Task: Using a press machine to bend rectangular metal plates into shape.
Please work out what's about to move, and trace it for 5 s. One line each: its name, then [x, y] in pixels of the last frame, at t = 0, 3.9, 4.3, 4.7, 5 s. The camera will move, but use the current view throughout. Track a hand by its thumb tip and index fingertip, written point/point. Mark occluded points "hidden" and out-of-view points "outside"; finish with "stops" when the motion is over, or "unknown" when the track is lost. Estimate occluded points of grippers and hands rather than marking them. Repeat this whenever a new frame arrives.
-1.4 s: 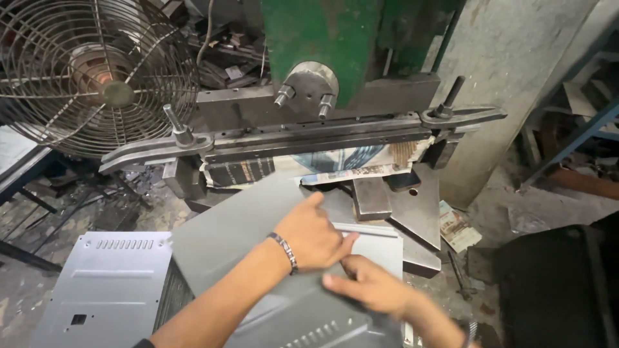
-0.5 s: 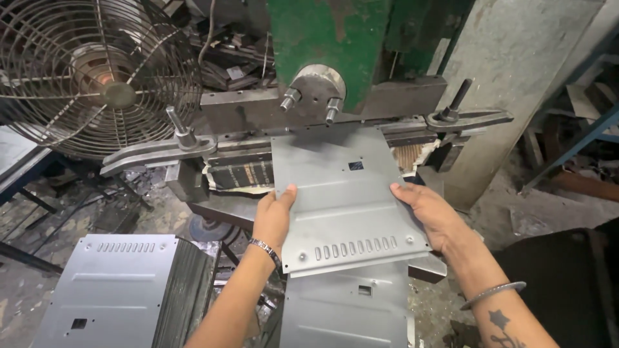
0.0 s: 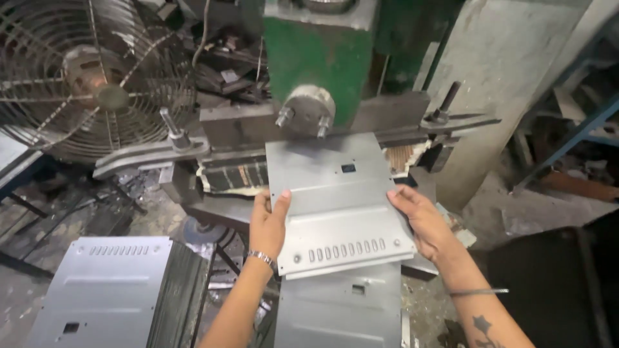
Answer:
gray vented metal plate: [339, 203] [337, 309] stops
gray vented metal plate: [103, 300] [262, 246] [329, 203] [338, 201] [340, 196]
left hand: [288, 196]/[286, 195] [249, 315]/[251, 293] [314, 265]/[323, 252] [278, 186]/[294, 184] [285, 180]/[296, 179]
right hand: [391, 195]/[382, 196] [386, 248]/[354, 259] [386, 205]/[375, 210] [392, 202]/[382, 206] [395, 199]/[385, 203]

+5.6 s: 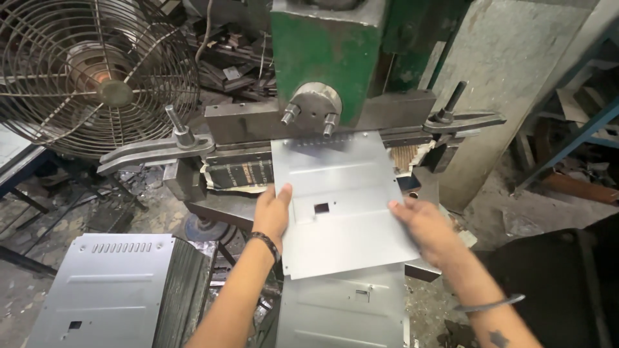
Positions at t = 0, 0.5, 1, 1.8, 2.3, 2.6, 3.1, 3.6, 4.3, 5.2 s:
gray vented metal plate: [340, 205] [322, 248] [275, 275] [340, 202] [338, 204] [338, 217] [336, 302] [337, 295] [343, 295] [341, 301]
left hand: [286, 183]/[292, 181] [254, 188]/[263, 214] [350, 234]/[338, 227] [287, 188]/[295, 185] [289, 197]/[286, 189] [288, 230]/[275, 206] [289, 287]/[282, 284] [290, 276]/[287, 277] [298, 259]/[296, 274] [305, 262]/[303, 270]
right hand: [392, 203]/[385, 206] [419, 271]/[400, 275] [335, 270]/[326, 266] [391, 203]/[378, 203] [389, 210]/[378, 201] [391, 250]/[398, 226] [369, 307]/[396, 293] [371, 289]/[379, 279] [376, 272]/[373, 278] [376, 270]/[375, 281]

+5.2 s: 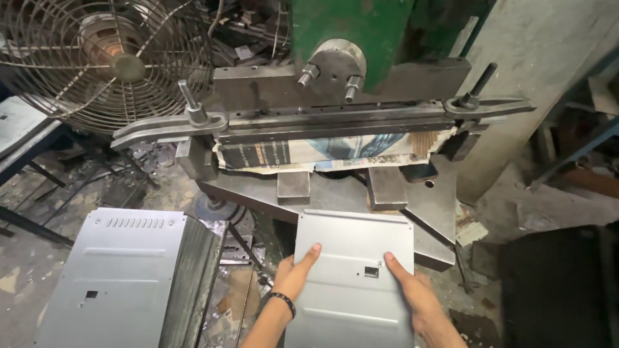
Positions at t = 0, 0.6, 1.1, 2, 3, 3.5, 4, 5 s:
gray vented metal plate: [352, 287] [348, 287] [343, 282] [349, 274] [355, 277] [360, 283] stops
gray vented metal plate: [121, 273] [121, 273] [121, 273] [121, 273] [121, 273] [141, 259] [155, 250] [359, 187]
left hand: [318, 248]/[315, 256] [321, 244]/[320, 251] [321, 234]/[317, 241] [321, 231]/[318, 236] [302, 226]/[289, 230] unknown
right hand: [390, 259]/[387, 269] [395, 258]/[393, 267] [394, 251]/[389, 260] [390, 259]/[389, 263] [407, 255]/[408, 267] [468, 267]/[471, 269] [347, 239]/[322, 245] [407, 179]/[395, 185]

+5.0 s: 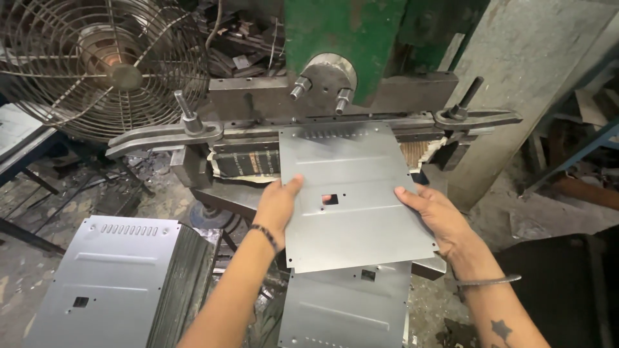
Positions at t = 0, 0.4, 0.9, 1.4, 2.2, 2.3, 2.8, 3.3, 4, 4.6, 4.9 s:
gray vented metal plate: [350, 195] [350, 194] [351, 193] [349, 197] [273, 290] [261, 284] [268, 306] [343, 216] [352, 198] stops
left hand: [298, 176]/[306, 179] [298, 170]/[308, 174] [299, 168]/[309, 172] [301, 174]/[299, 176] [319, 250]/[289, 262] [340, 276]/[303, 280] [351, 300]/[317, 305] [293, 203]/[293, 200] [301, 180]/[302, 176] stops
right hand: [398, 188]/[387, 195] [394, 174]/[386, 177] [393, 172]/[387, 174] [393, 181]/[387, 181] [401, 253]/[373, 256] [361, 288]/[337, 278] [340, 343]/[345, 340] [403, 230]/[388, 220] [407, 209]/[395, 204] stops

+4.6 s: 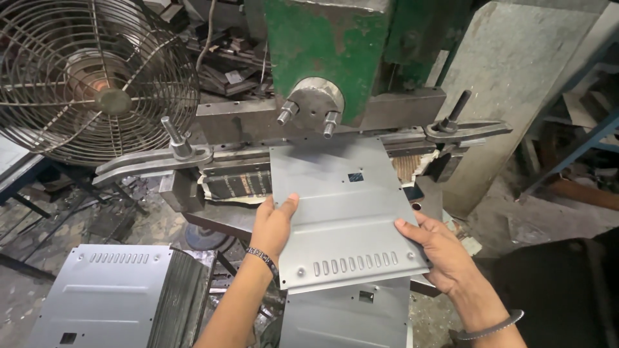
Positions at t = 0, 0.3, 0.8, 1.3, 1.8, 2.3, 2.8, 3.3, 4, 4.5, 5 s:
gray vented metal plate: [343, 213] [346, 209] [347, 216] [345, 306] [349, 304] [344, 295] [344, 298] stops
black smartphone: [414, 192] [414, 192] [414, 192] [414, 192] [414, 192] [405, 194] [410, 211] [410, 215] [409, 215] [412, 214] [403, 208]
left hand: [294, 197]/[298, 191] [293, 195]/[297, 191] [296, 210]/[293, 202] [287, 302]/[275, 290] [295, 296]/[290, 291] [296, 296]/[283, 290] [297, 300]/[290, 294] stops
right hand: [399, 221]/[386, 215] [399, 220]/[387, 214] [395, 231]/[386, 219] [389, 325]/[424, 311] [422, 234]/[441, 220] [394, 205]/[427, 194] [410, 222]/[428, 196] [407, 210]/[397, 189] [413, 212]/[408, 184] [407, 242]/[441, 213] [391, 214]/[402, 192]

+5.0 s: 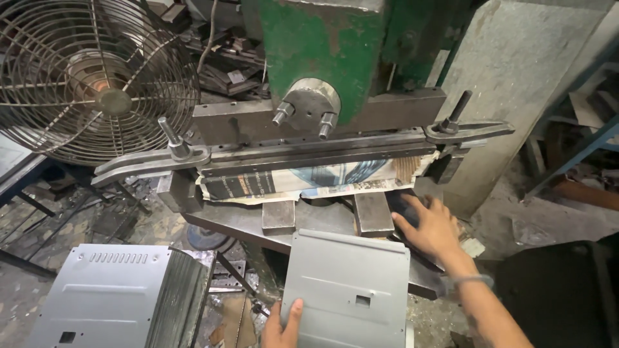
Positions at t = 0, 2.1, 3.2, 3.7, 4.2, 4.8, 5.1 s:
gray vented metal plate: [344, 304] [353, 319] stops
gray vented metal plate: [100, 309] hidden hidden [341, 214] [345, 213] [347, 215] [342, 211]
black smartphone: [406, 211] [404, 201] [416, 202] stops
right hand: [395, 217]/[406, 195] [394, 205]/[403, 190] [418, 220]/[434, 211] [398, 254]/[395, 237] [401, 239]/[392, 230] [401, 244]/[393, 234] [434, 267]/[398, 252]

